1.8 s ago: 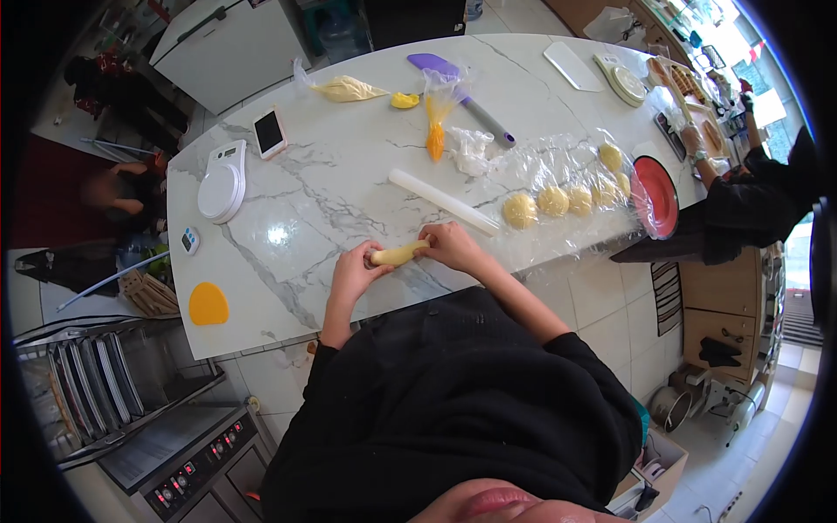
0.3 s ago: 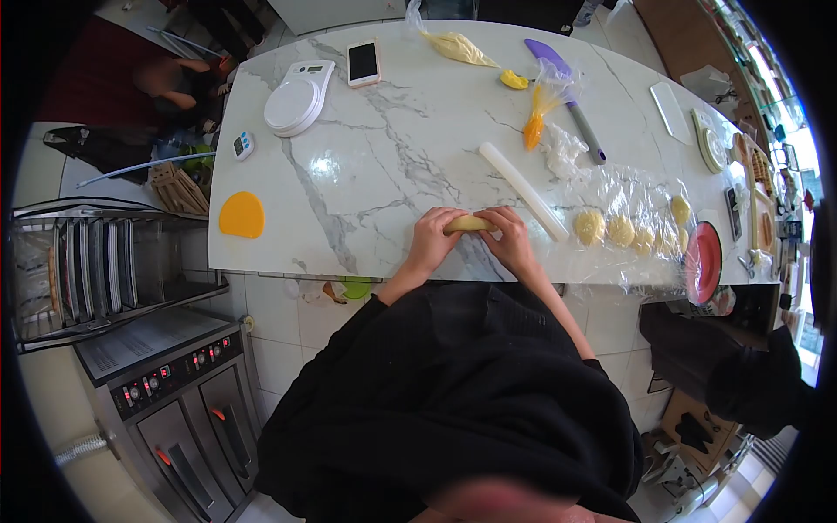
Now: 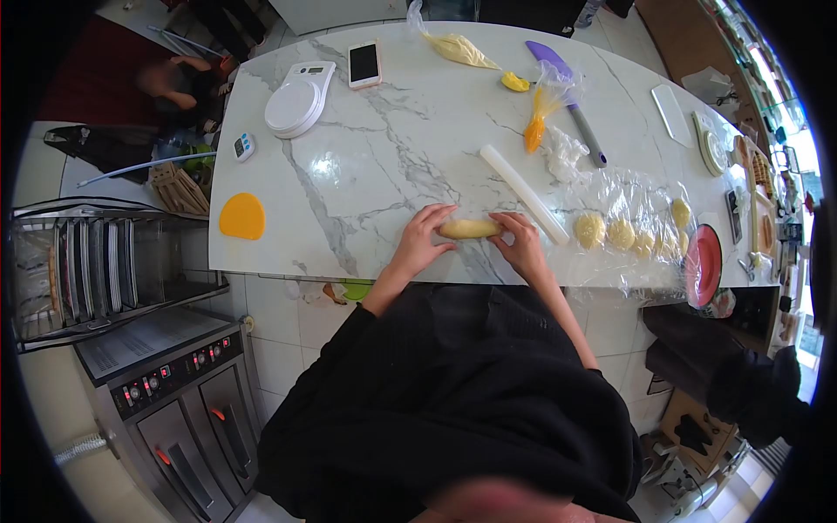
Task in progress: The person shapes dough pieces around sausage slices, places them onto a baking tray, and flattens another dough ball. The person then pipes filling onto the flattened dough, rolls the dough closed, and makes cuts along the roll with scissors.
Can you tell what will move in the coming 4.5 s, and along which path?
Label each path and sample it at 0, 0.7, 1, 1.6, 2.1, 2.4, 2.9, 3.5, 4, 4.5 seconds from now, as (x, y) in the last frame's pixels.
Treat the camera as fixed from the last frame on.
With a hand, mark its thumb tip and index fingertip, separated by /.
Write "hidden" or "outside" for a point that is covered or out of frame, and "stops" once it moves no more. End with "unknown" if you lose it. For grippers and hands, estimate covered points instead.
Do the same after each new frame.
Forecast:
left hand: (456, 242)/(457, 213) (439, 233)/(435, 211) (443, 232)/(442, 217) (455, 239)/(458, 217) (461, 231)/(444, 209) (457, 241)/(460, 221) (473, 232)/(472, 221) (475, 227)/(471, 220) (458, 227)/(456, 219) (447, 227)/(446, 219)
right hand: (492, 238)/(491, 217) (498, 234)/(491, 213) (501, 228)/(497, 215) (486, 237)/(482, 215) (485, 224)/(495, 216) (489, 244)/(489, 228) (496, 231)/(498, 224) (488, 226)/(490, 221) (478, 230)/(479, 221) (468, 228)/(469, 221)

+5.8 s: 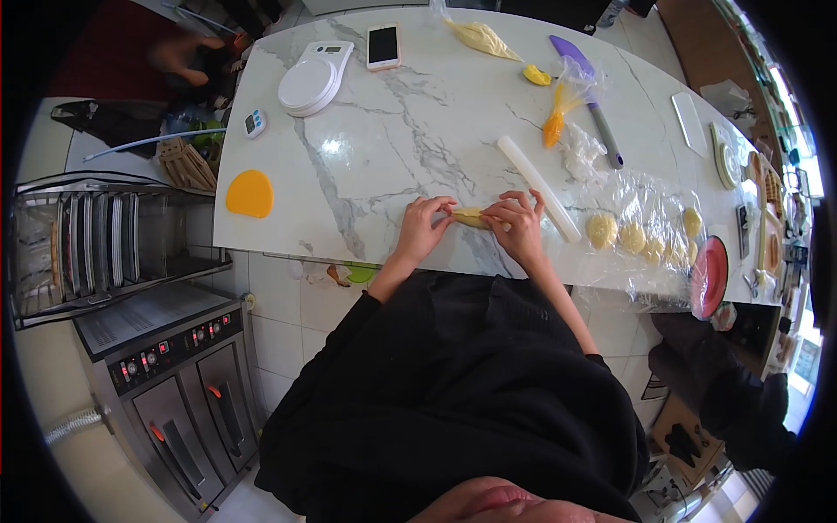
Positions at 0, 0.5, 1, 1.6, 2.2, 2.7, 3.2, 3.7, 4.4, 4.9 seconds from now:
elongated yellow dough roll: (472, 217) (486, 218) (495, 220) (502, 219) (485, 219) (484, 217) (485, 217) stops
left hand: (455, 223)/(455, 204) (483, 220)/(484, 209) (494, 221)/(494, 210) (492, 219)/(492, 211) (466, 230)/(471, 205) (452, 216)/(457, 201) (479, 226)/(479, 199) (483, 209)/(467, 194) (456, 217)/(460, 208) (476, 231)/(486, 206)
right hand: (485, 221)/(487, 213) (501, 221)/(502, 216) (510, 222)/(511, 215) (519, 222)/(520, 215) (508, 230)/(507, 207) (517, 223)/(515, 213) (505, 225)/(505, 208) (507, 215)/(510, 212) (521, 228)/(518, 219) (518, 228)/(514, 214)

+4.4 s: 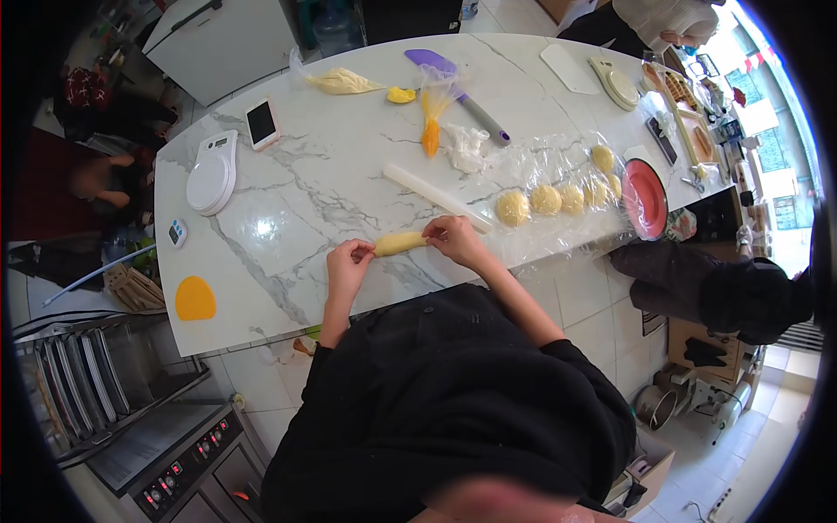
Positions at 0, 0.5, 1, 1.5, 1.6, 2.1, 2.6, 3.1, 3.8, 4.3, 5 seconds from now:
elongated yellow dough roll: (400, 242) (403, 242) (406, 243) (411, 243) (411, 245) (395, 248) (383, 252) (394, 245) stops
blue-handled scissors: (693, 184) (693, 184) (693, 184) (693, 184) (693, 184) (693, 184) (693, 184) (689, 183) (696, 175) (529, 191) (412, 254)
left hand: (371, 255)/(371, 246) (392, 259)/(391, 234) (405, 255)/(403, 234) (419, 254)/(420, 227) (422, 254)/(424, 232) (434, 242)/(433, 235) (429, 248)/(433, 241) (440, 242)/(438, 219) (438, 220)/(437, 201) (510, 243)/(476, 192) (408, 277)/(372, 233)
right hand: (432, 239)/(426, 233) (429, 241)/(420, 230) (429, 241)/(421, 225) (522, 242)/(528, 224) (543, 243)/(549, 228) (576, 180)/(576, 165) (608, 179)/(608, 164) (676, 171)/(685, 175) (695, 179)/(694, 180) (550, 241)/(541, 236) (415, 278)/(430, 236)

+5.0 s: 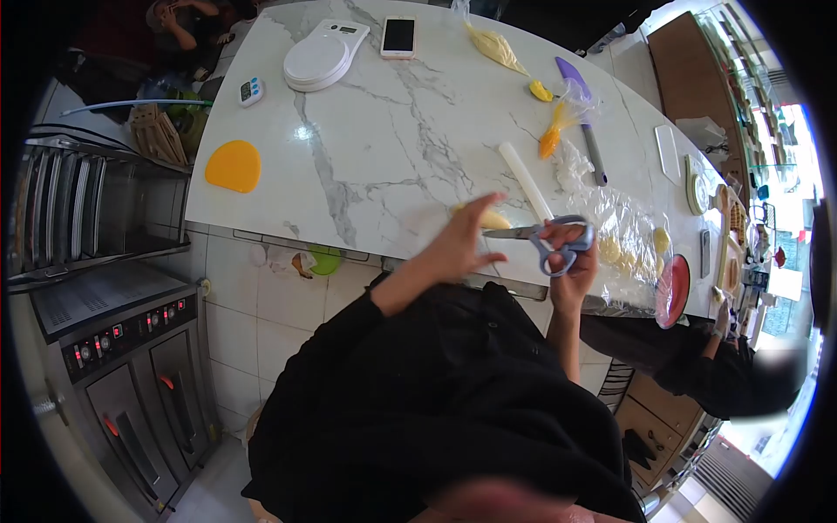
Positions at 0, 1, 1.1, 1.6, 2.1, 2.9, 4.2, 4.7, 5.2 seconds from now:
blue-handled scissors: (543, 238) (520, 206) (530, 201) (518, 210) (534, 217) (544, 221) (550, 139) (414, 131) (440, 131)
left hand: (501, 253)/(500, 198) (469, 225)/(474, 204) (470, 227)/(476, 203) (475, 228)/(480, 206) (483, 229)/(488, 209) (491, 231)/(496, 213) (465, 193)/(460, 175) (409, 198)/(406, 185) (465, 220)/(469, 201)
right hand: (539, 261)/(562, 232) (526, 237)/(535, 218) (541, 244)/(553, 213) (528, 253)/(540, 220) (543, 268)/(561, 222) (555, 272)/(569, 228) (508, 140)/(540, 124) (410, 140)/(410, 113) (480, 227)/(479, 197)

